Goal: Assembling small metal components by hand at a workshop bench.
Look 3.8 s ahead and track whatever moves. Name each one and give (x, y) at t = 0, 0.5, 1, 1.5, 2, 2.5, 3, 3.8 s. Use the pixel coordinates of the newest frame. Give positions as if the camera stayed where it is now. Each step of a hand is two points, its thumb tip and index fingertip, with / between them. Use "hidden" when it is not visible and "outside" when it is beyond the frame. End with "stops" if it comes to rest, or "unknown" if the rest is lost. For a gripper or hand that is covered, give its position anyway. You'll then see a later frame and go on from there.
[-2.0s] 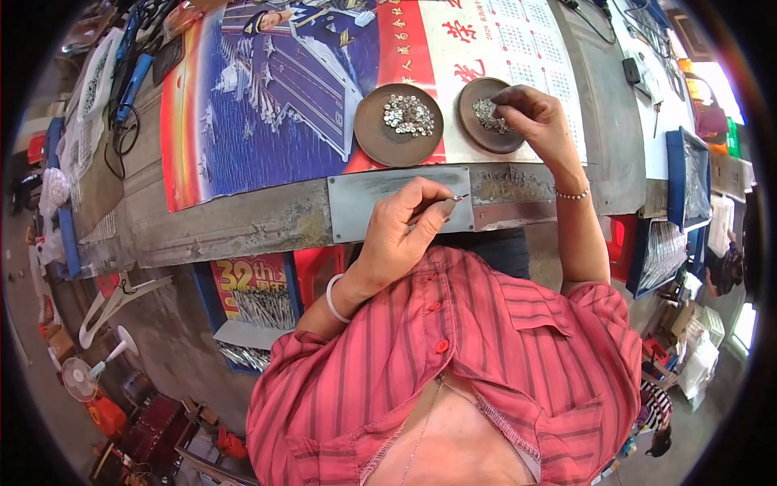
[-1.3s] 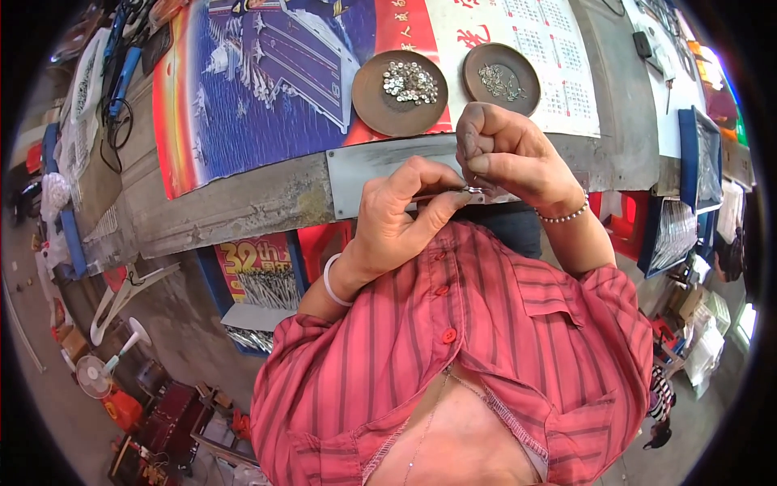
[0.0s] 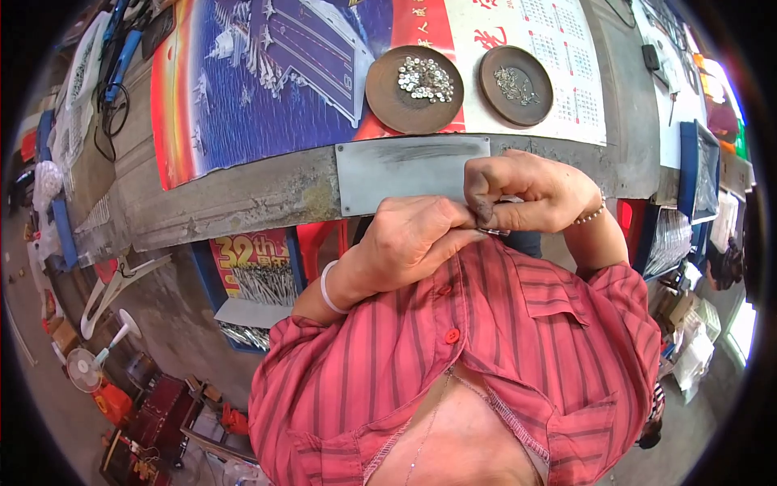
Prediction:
slim metal tool handle: (471, 228) (470, 217) (430, 175) (383, 161) (395, 163) (429, 164) (421, 169) hidden
left hand: (475, 234)/(469, 220) (456, 235)/(463, 217) (430, 177)/(432, 157) (390, 165)/(392, 150) (402, 169)/(407, 152) (432, 176)/(439, 149) (414, 179)/(416, 155) (429, 150)/(433, 125)
right hand: (487, 231)/(489, 218) (479, 213)/(479, 209) (463, 193)/(466, 167) (446, 121)/(445, 110) (445, 155)/(453, 147) (447, 167)/(455, 156) (433, 174)/(442, 167) (465, 153)/(477, 161)

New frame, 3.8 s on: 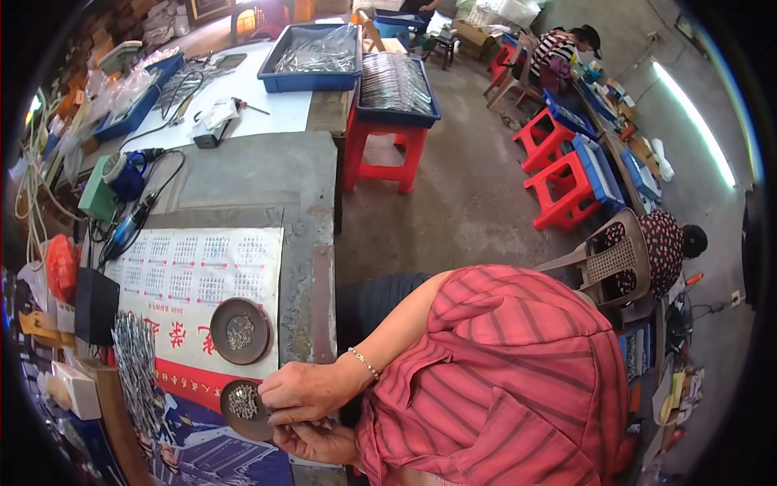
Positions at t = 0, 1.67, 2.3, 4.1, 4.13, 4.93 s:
slim metal tool handle: hidden (311, 424) (326, 410) (297, 403) (297, 402) (296, 410)
left hand: (286, 426)/(271, 418) (313, 432)/(299, 424) (311, 411)/(312, 394) (305, 403)/(298, 392) (306, 407)/(298, 395) (311, 430)/(300, 418)
right hand: (278, 423)/(287, 406) (262, 369)/(253, 352) (302, 386)/(305, 384) (308, 348)/(305, 343) (307, 347)/(304, 342) (308, 363)/(305, 355)

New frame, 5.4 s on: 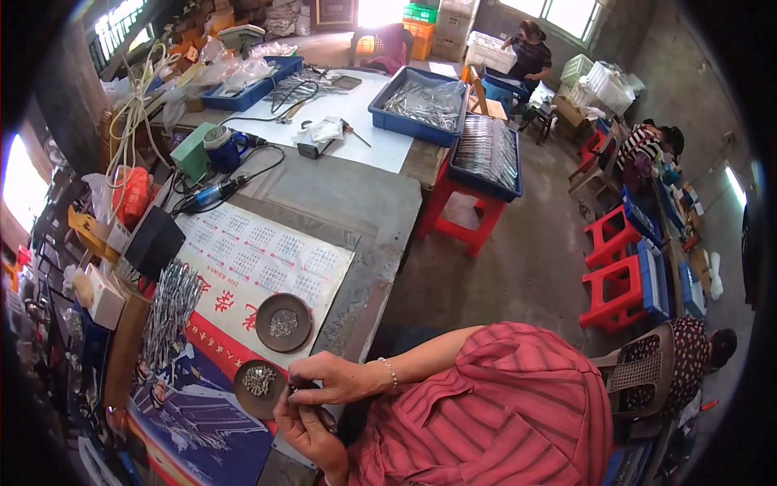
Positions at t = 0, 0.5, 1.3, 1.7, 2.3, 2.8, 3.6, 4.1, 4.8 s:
slim metal tool handle: (306, 401) (286, 408) (282, 407) (292, 395) (296, 402) (297, 403) (290, 399) (297, 398) (298, 407)
left hand: (298, 402)/(290, 388) (287, 417)/(274, 402) (285, 419)/(270, 405) (301, 406)/(281, 396) (296, 408)/(278, 398) (298, 411)/(280, 401) (299, 406)/(277, 394) (300, 408)/(280, 395) (307, 413)/(284, 403)
right hand: (296, 400)/(301, 387) (280, 413)/(285, 397) (277, 411)/(284, 398) (286, 389)/(281, 379) (277, 377)/(274, 378) (293, 402)/(292, 395) (295, 393)/(293, 389) (301, 399)/(299, 392) (295, 391)/(299, 392)

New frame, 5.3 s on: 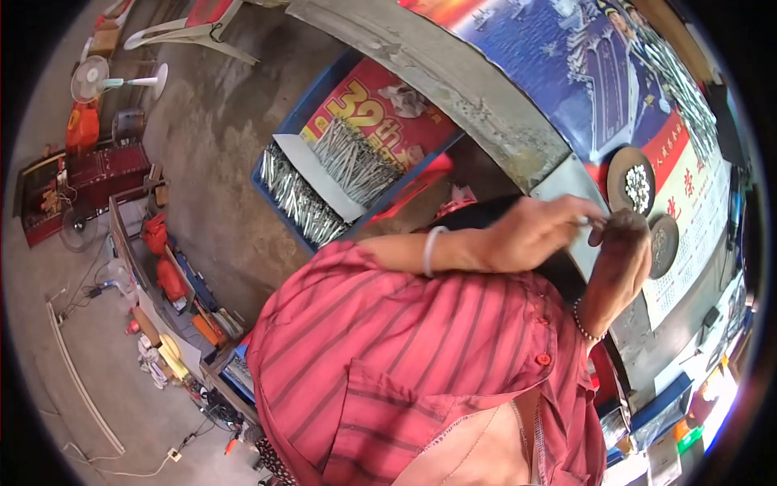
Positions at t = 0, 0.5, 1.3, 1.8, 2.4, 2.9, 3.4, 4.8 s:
slim metal tool handle: (580, 221) (326, 120) hidden hidden hidden hidden hidden hidden
slim metal tool handle: hidden hidden hidden hidden hidden (647, 70) (635, 123) (635, 123)
left hand: (566, 222)/(589, 201) (321, 119)/(323, 116) (570, 66)/(579, 63) (665, 80)/(672, 79) (661, 52)/(666, 51) (642, 59)/(645, 55) (634, 25)/(638, 21) (634, 97)/(641, 97)
right hand: (644, 238)/(619, 221) (552, 217)/(556, 211) (633, 277)/(636, 278) (622, 305)/(626, 304) (619, 302)/(624, 303) (619, 300)/(625, 302) (621, 300)/(626, 302) (623, 295)/(627, 297)

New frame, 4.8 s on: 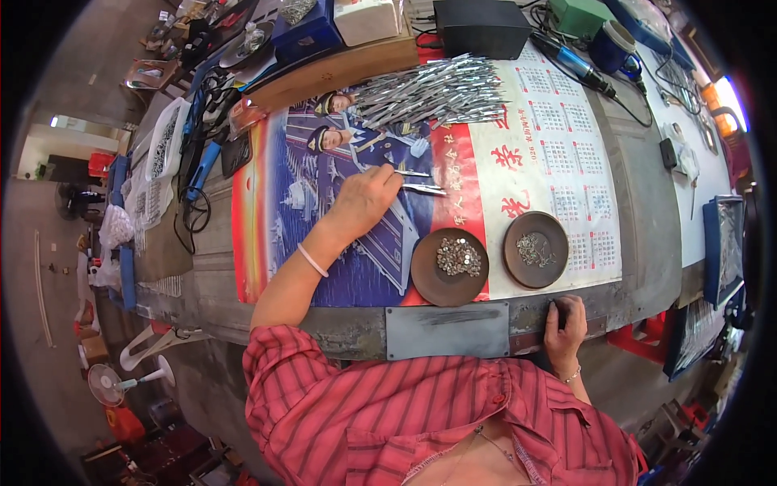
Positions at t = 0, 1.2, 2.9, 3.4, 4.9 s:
slim metal tool handle: (403, 173) (416, 185) (416, 185) hidden hidden
slim metal tool handle: hidden (411, 169) (436, 168) stops
slim metal tool handle: hidden hidden (401, 152) (422, 172) (404, 173)
left hand: (393, 190)/(396, 180) (400, 171)/(393, 167) (407, 162)/(395, 150) (420, 179)/(429, 150) (412, 285)/(420, 269)
right hand: (555, 306)/(559, 304) (555, 307)/(559, 305) (554, 304)/(559, 302) (554, 304)/(559, 301) (555, 275)/(560, 265)

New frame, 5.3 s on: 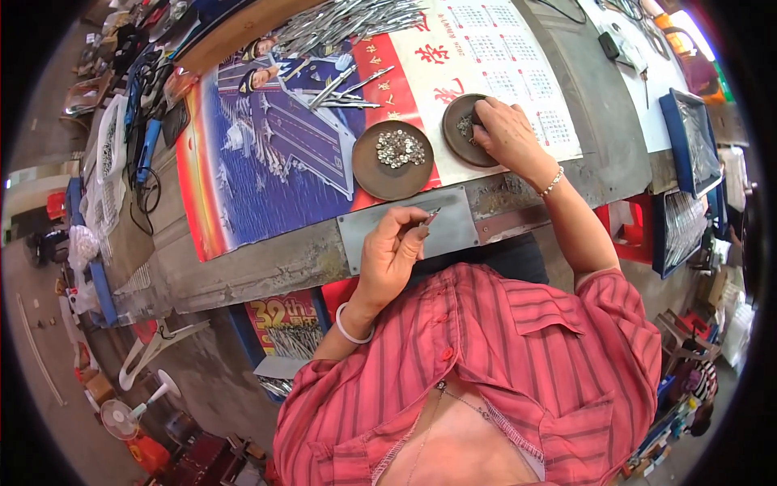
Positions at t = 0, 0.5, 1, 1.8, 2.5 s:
slim metal tool handle: (420, 222) (433, 211) (439, 210) (449, 233) (445, 243)
left hand: (421, 231)/(424, 216) (435, 217)/(438, 201) (440, 213)/(440, 205) (457, 238)/(449, 229) (454, 249)/(441, 238)
right hand: (479, 130)/(484, 120) (491, 125)/(491, 120) (487, 131)/(482, 126) (469, 218)/(464, 210) (452, 229)/(445, 218)

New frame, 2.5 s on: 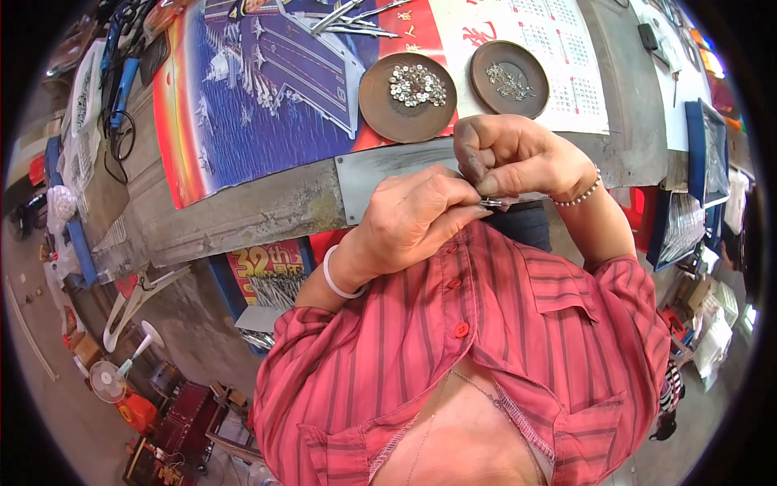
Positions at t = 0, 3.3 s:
slim metal tool handle: (474, 204) (388, 199)
left hand: (480, 212)/(471, 198) outside
right hand: (486, 191)/(477, 175) (442, 191)/(440, 164)

